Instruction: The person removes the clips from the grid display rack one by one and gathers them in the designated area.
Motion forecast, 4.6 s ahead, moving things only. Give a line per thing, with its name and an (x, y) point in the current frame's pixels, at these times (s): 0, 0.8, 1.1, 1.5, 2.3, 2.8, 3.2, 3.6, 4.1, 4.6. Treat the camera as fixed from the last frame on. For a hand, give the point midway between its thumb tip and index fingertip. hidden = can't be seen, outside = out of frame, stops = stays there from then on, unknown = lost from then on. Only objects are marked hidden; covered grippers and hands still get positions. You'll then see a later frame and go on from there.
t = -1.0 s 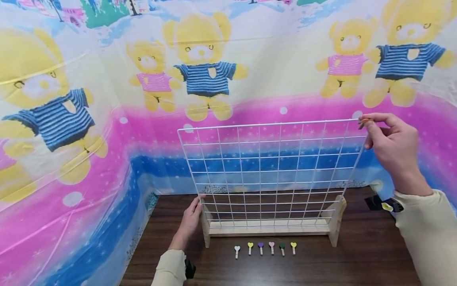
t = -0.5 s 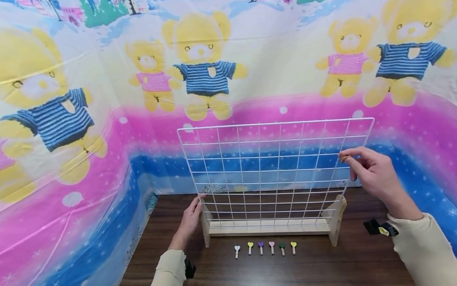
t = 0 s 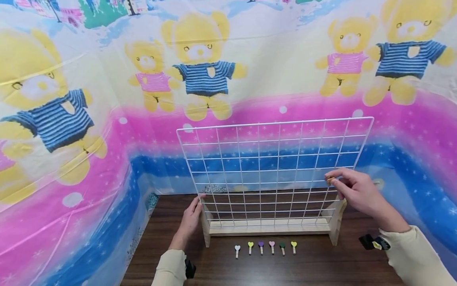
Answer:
orange heart wooden clip: (330, 180) (317, 198) (313, 202) (310, 210) (302, 222) (301, 234) (302, 240) (302, 248) stops
right hand: (319, 177) (306, 194) (303, 199) (299, 207) (292, 219) (291, 230) (292, 234) (292, 240) stops

